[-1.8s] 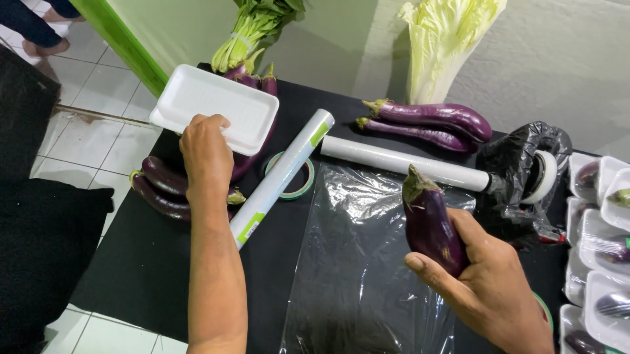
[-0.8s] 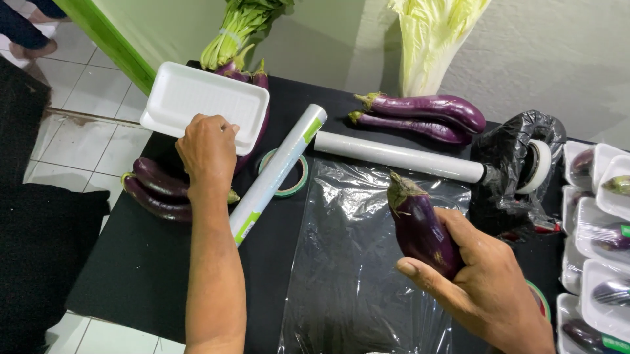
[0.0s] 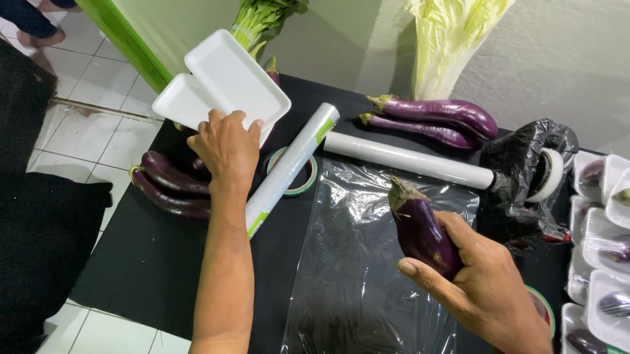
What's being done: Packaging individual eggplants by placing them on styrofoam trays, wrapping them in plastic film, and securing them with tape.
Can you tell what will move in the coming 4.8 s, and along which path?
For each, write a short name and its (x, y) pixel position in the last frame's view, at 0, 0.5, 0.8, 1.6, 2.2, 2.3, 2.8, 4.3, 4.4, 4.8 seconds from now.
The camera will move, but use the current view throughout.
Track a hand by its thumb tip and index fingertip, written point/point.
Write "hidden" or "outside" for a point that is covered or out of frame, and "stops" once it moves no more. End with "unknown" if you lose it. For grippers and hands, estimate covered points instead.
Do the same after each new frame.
short plump purple eggplant: (423, 232) (419, 227) (414, 227) (467, 176) (437, 181) (439, 182) (419, 180) (402, 186) (367, 204) (248, 284)
white styrofoam tray: (237, 87) (238, 72) (235, 62) (431, 154) (432, 172) (437, 176) (418, 163) (405, 177) (368, 194) (242, 278)
white styrofoam tray: (209, 112) (223, 99) (228, 107) stops
left hand: (263, 127)/(244, 124) (233, 122)/(215, 93) (233, 122)/(218, 101) (451, 235)/(443, 204) (436, 209)/(462, 204) (443, 213)/(465, 206) (417, 197)/(431, 191) (373, 188)/(363, 159) (336, 209)/(328, 186) (215, 304)/(209, 267)
right hand: (404, 263)/(418, 219) (402, 258)/(418, 220) (398, 259)/(414, 226) (455, 198)/(503, 151) (442, 207)/(470, 163) (448, 205)/(477, 164) (438, 206)/(472, 167) (486, 216)/(519, 192) (449, 276)/(450, 267) outside

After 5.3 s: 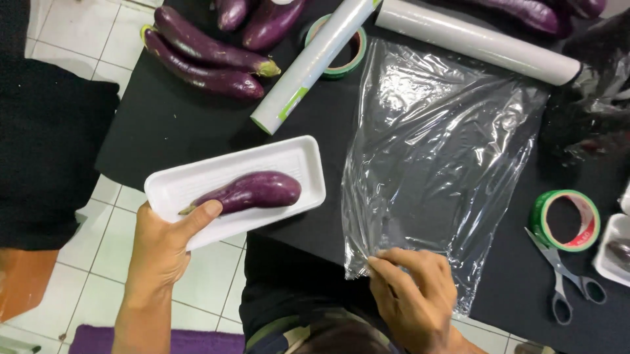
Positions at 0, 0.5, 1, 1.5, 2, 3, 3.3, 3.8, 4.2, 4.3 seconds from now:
short plump purple eggplant: (250, 192) (426, 177) (430, 173) stops
white styrofoam tray: (237, 191) (421, 174) (430, 172) stops
clear plastic film sheet: (435, 169) (444, 172) (422, 172) (413, 172) (425, 174) (429, 175) (431, 175) (440, 171) stops
left hand: (221, 206)/(211, 177) (407, 167)/(399, 145) (355, 160)/(350, 140) (347, 156)/(347, 162) (340, 188)/(341, 191) (333, 197)/(332, 194) (331, 201)/(331, 186) (323, 194)/(322, 177) (324, 213)/(328, 205) (320, 213)/(325, 214)
right hand: (374, 260)/(373, 264) (375, 262)/(363, 257) (340, 260)/(342, 250) (498, 227)/(492, 238) (498, 245)/(483, 249) (530, 249)/(526, 247) (398, 90)/(389, 89) (376, 62)/(378, 69) (379, 57)/(382, 65) (390, 63)/(381, 47)

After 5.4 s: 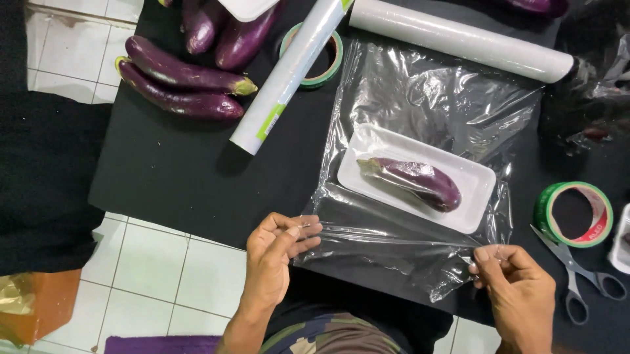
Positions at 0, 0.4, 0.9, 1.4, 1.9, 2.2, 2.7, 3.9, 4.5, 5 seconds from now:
clear plastic film sheet: (421, 165) (423, 161) (421, 163) (420, 161) (420, 167) (415, 170) (415, 176) (420, 168) (408, 176) (408, 176)
left hand: (295, 226)/(302, 226) (311, 196)/(316, 188) (290, 194)/(284, 182) (307, 173)/(302, 157) (297, 181)/(295, 162) (310, 194)/(294, 161) (318, 228)/(306, 188) (320, 212)/(301, 169) (312, 221)/(301, 191) (304, 232)/(295, 205)
right hand: (479, 248)/(479, 255) (477, 247)/(478, 254) (478, 250)/(479, 255) (479, 253)/(479, 258) (479, 255)/(478, 262) (471, 268)/(470, 270) (477, 282)/(465, 286) (504, 284)/(509, 259) (466, 301)/(463, 308) (538, 184)/(531, 174)

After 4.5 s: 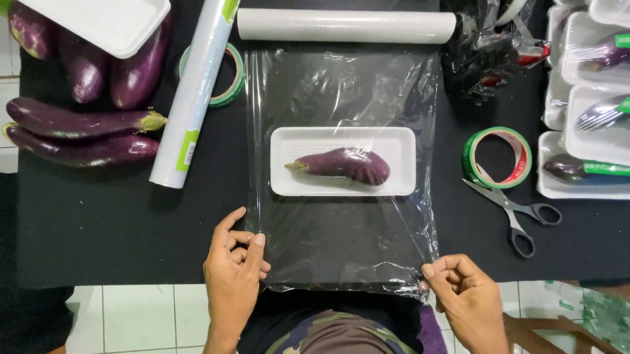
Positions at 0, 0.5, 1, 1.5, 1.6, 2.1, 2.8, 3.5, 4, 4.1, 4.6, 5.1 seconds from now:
left hand: (258, 237)/(243, 210) (255, 249)/(241, 225) (253, 151)/(243, 124) (248, 155)/(249, 132) (247, 155)/(248, 132) (257, 178)/(246, 152) (279, 228)/(260, 192) (307, 218)/(305, 183) (424, 204)/(435, 139) (425, 206)/(430, 139) (427, 216)/(433, 130) (251, 233)/(228, 200)
right hand: (427, 267)/(427, 274) (455, 142)/(449, 134) (440, 106)/(440, 118) (433, 135)/(436, 139) (436, 137)/(434, 147) (435, 194)/(427, 188) (434, 197)/(425, 192) (447, 210)/(442, 216) (450, 215)/(446, 225) (451, 217)/(449, 228) (446, 234)/(441, 230) (430, 266)/(430, 272)

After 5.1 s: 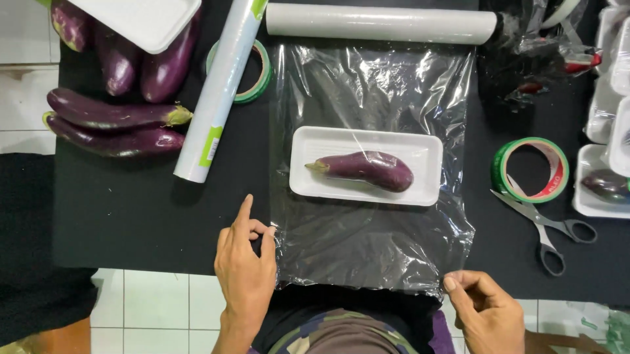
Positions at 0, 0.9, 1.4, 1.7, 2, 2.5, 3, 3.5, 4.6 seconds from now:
short plump purple eggplant: (364, 168) (364, 168) (364, 168) (364, 168) (364, 168) (364, 168) (364, 168) (363, 166) (370, 150)
clear plastic film sheet: (368, 167) (363, 166) (361, 168) (362, 168) (363, 167) (370, 171) (366, 169) (367, 172) (370, 141)
left hand: (268, 231)/(247, 198) (272, 259)/(242, 213) (272, 258)/(250, 217) (273, 259)/(251, 220) (275, 259)/(254, 219) (273, 262)/(255, 223) (272, 260)/(257, 225) (356, 203)/(375, 160) (346, 143)/(368, 127)
right hand: (448, 279)/(448, 284) (443, 289)/(442, 297) (444, 268)/(442, 275) (447, 276)/(441, 285) (459, 280)/(457, 274) (473, 281)/(470, 284) (462, 280)/(463, 281) (410, 205)/(408, 181) (419, 181)/(405, 142)

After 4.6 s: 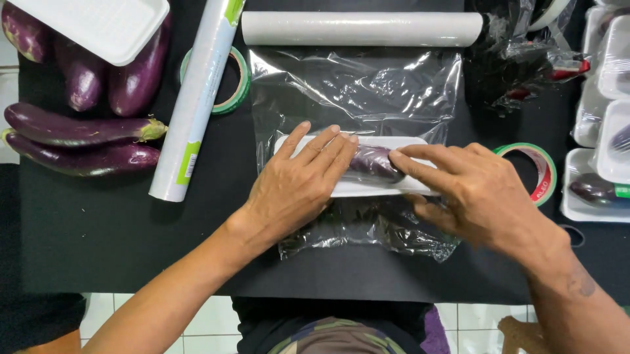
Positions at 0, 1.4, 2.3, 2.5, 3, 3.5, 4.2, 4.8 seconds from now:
white styrofoam tray: (354, 165) (356, 107) (356, 98) (355, 98) (357, 93) stops
clear plastic film sheet: (356, 154) (367, 117) (361, 101) (361, 100) stops
left hand: (331, 158)/(353, 140) (329, 130)/(334, 96) (301, 137)/(328, 70) (302, 132)/(266, 69) (330, 101)/(364, 80) (370, 136)/(381, 69) (356, 136)/(384, 70) (356, 129)/(391, 43)
right hand: (408, 194)/(392, 155) (403, 135)/(401, 80) (402, 121)/(414, 95) (400, 119)/(414, 97) (401, 119)/(411, 95) (402, 113)/(411, 90) (391, 140)/(397, 48) (388, 117)/(391, 82)

